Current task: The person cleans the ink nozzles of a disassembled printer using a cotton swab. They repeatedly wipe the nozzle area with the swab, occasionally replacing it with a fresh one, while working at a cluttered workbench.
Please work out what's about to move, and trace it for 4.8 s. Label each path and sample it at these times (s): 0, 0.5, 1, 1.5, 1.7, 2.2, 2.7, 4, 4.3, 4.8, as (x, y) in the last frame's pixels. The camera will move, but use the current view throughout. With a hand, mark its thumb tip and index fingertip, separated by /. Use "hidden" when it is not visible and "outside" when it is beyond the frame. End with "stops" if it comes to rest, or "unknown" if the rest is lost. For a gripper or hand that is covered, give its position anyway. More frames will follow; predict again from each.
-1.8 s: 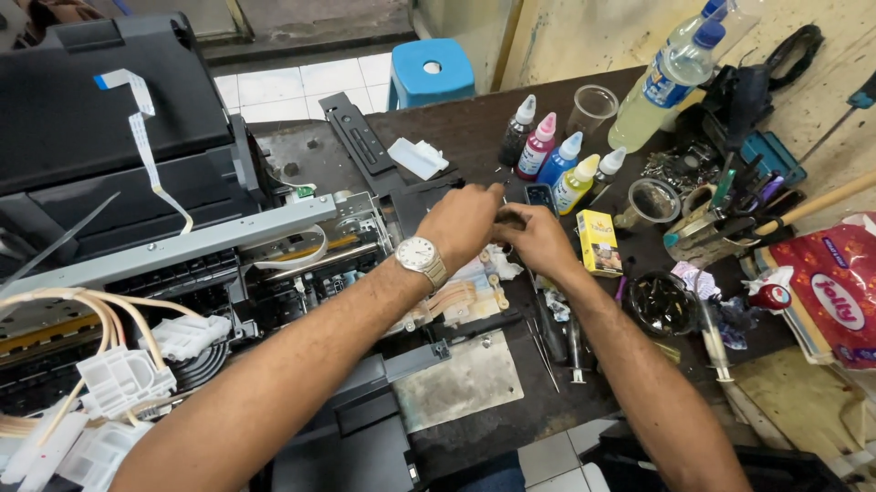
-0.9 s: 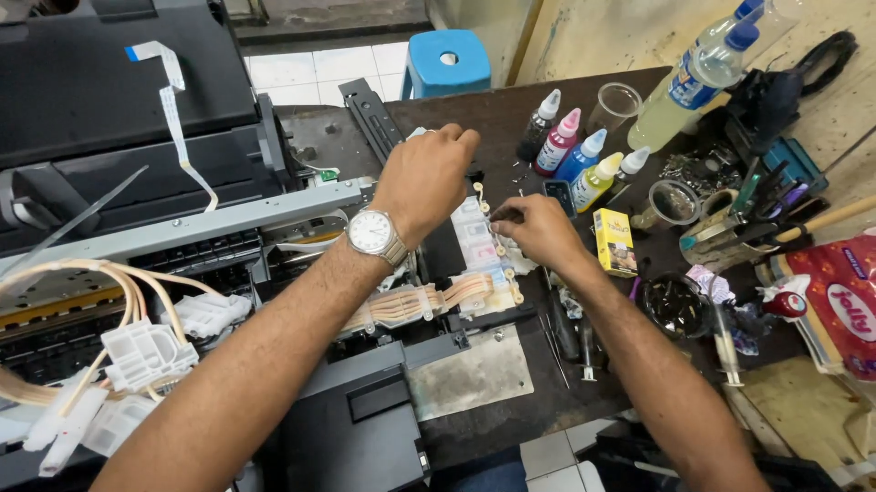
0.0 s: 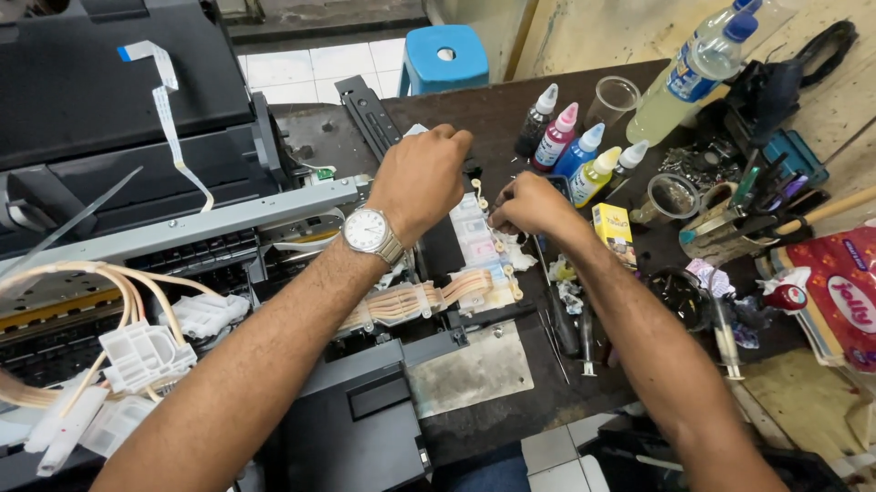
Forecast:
small white tissue wad: (515, 251) (515, 251) (515, 251) (515, 251) (515, 249) (485, 194) (487, 196) (509, 204) (508, 204) (489, 219)
left hand: (445, 163)/(458, 161) (447, 160)/(459, 164) (448, 161)/(459, 167) (446, 161)/(455, 171) (446, 161)/(456, 169) (450, 160)/(462, 162) (450, 163)/(461, 162) (451, 165)/(461, 170) (451, 171)/(458, 176) (446, 214)/(442, 213)
right hand: (495, 225)/(494, 217) (492, 228)/(492, 222) (493, 229)/(493, 224) (523, 237)/(525, 223) (524, 265)/(518, 233) (492, 216)/(489, 210) (502, 216)/(497, 203) (498, 213)/(490, 212) (493, 214)/(488, 209) (486, 228)/(492, 221)

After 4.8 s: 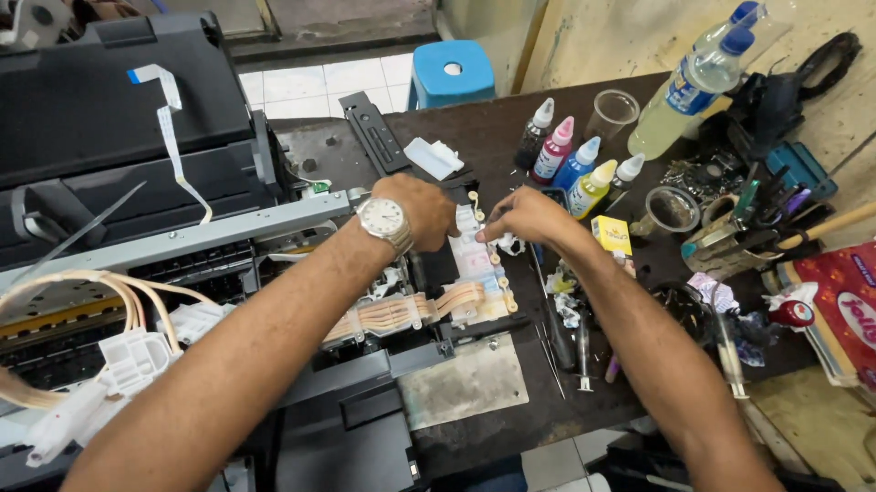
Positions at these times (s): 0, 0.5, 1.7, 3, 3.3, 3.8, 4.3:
left hand: (439, 225)/(436, 224) (433, 223)/(431, 228) (469, 237)/(449, 236) (465, 241)/(454, 238) (472, 240)/(455, 234) (468, 243)/(457, 239) (462, 241)/(455, 237)

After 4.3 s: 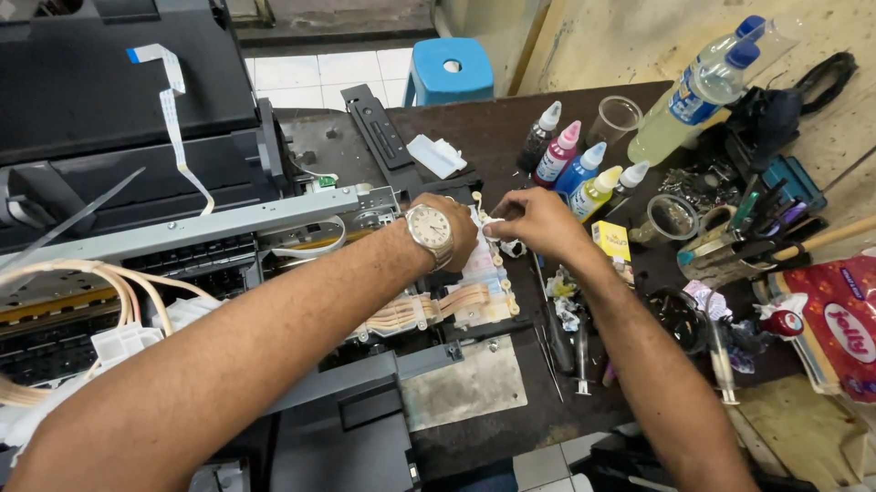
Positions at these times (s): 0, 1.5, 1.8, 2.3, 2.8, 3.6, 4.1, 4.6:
left hand: (465, 242)/(458, 238) (445, 235)/(441, 236) (443, 238)/(439, 229) (440, 243)/(431, 237) (443, 233)/(432, 232) (449, 233)/(447, 239) stops

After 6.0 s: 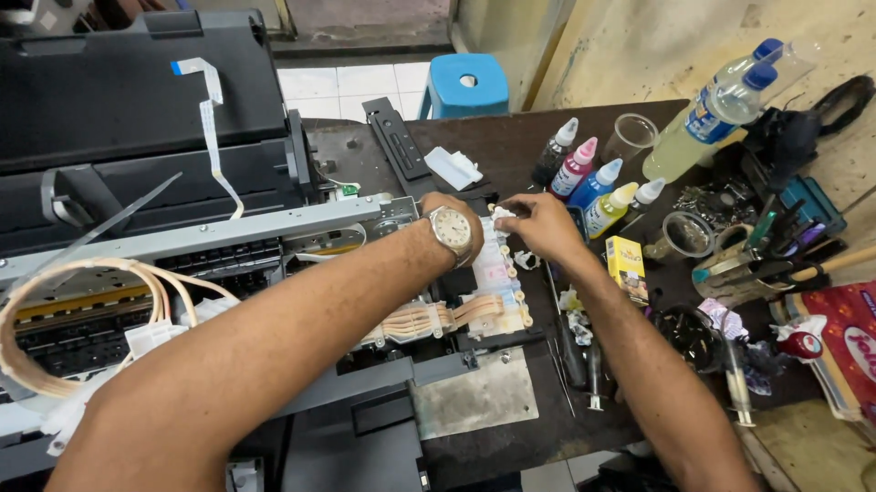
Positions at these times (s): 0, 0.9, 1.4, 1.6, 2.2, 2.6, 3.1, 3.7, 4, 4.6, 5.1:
left hand: (468, 228)/(461, 233) (455, 222)/(462, 224) (455, 227)/(464, 230) (455, 225)/(464, 229) (452, 230)/(453, 231) (466, 230)/(454, 220) (471, 224)/(460, 214) (469, 228)/(458, 219) (469, 227)/(458, 219) (474, 224)/(465, 216) (466, 224)/(457, 217)

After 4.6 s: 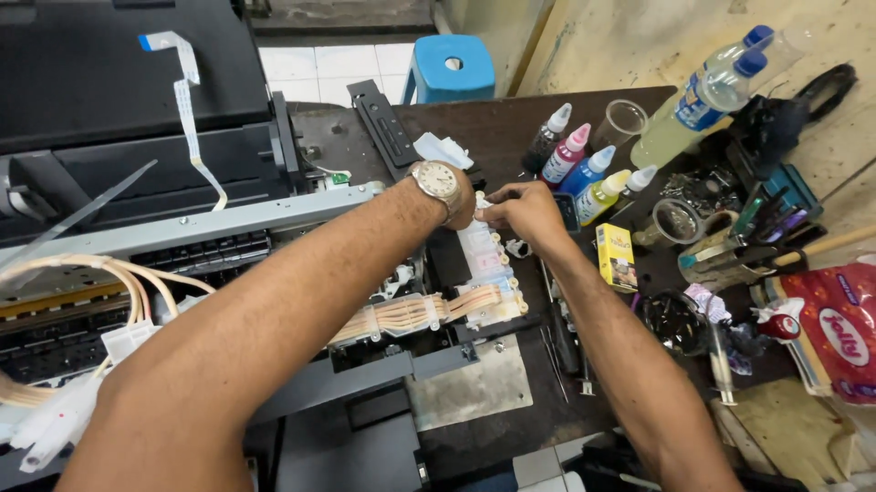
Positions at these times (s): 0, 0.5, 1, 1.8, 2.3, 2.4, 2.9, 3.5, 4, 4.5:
small white tissue wad: (482, 209) (484, 207) (483, 209) (483, 207) (484, 208) (484, 207) (486, 206) (515, 211) (511, 249) (502, 251)
left hand: (462, 212)/(452, 204) (454, 213)/(445, 206) (457, 211)/(449, 205) (457, 212)/(449, 207) (452, 211)/(444, 206) (450, 211)/(443, 207) (468, 208)/(460, 205) (459, 226)/(454, 235) (454, 259)/(456, 263) (462, 261)/(460, 264)
right hand: (477, 216)/(484, 200) (480, 216)/(487, 198) (477, 220)/(481, 202) (481, 223)/(483, 206) (483, 222)/(485, 204) (482, 222)/(485, 204) (475, 224)/(482, 201) (520, 195)/(528, 189) (506, 257)/(507, 242) (509, 254)/(506, 243)

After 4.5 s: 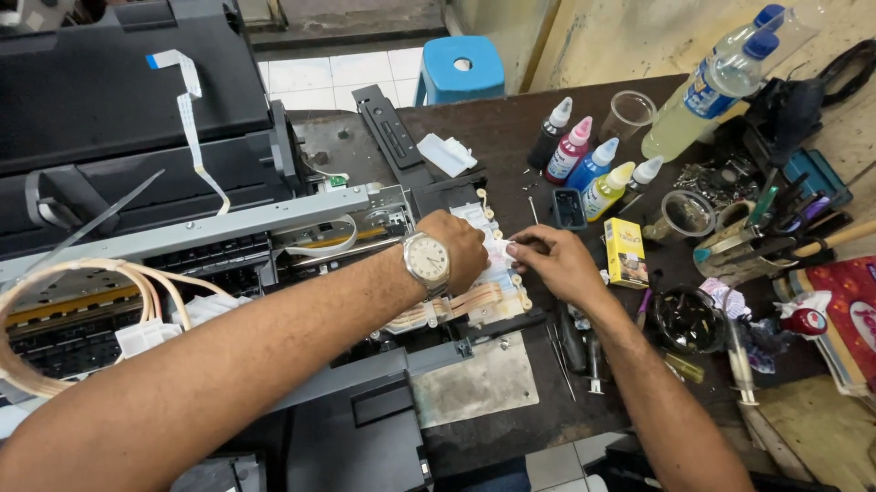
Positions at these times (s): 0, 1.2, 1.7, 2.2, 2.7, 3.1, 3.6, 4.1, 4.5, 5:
left hand: (465, 260)/(464, 263) (464, 258)/(457, 263) (465, 252)/(456, 252) (463, 242)/(456, 243) (478, 255)/(460, 252) (485, 255)/(467, 254) (480, 254)/(460, 247) (472, 256)/(457, 250) (484, 253)/(466, 249) (478, 244)/(469, 251)
right hand: (510, 253)/(508, 241) (494, 262)/(505, 247) (493, 258)/(500, 245) (500, 256)/(505, 243) (506, 248)/(506, 243) (505, 252)/(507, 245) (505, 243)/(509, 234) (501, 254)/(504, 242) stops

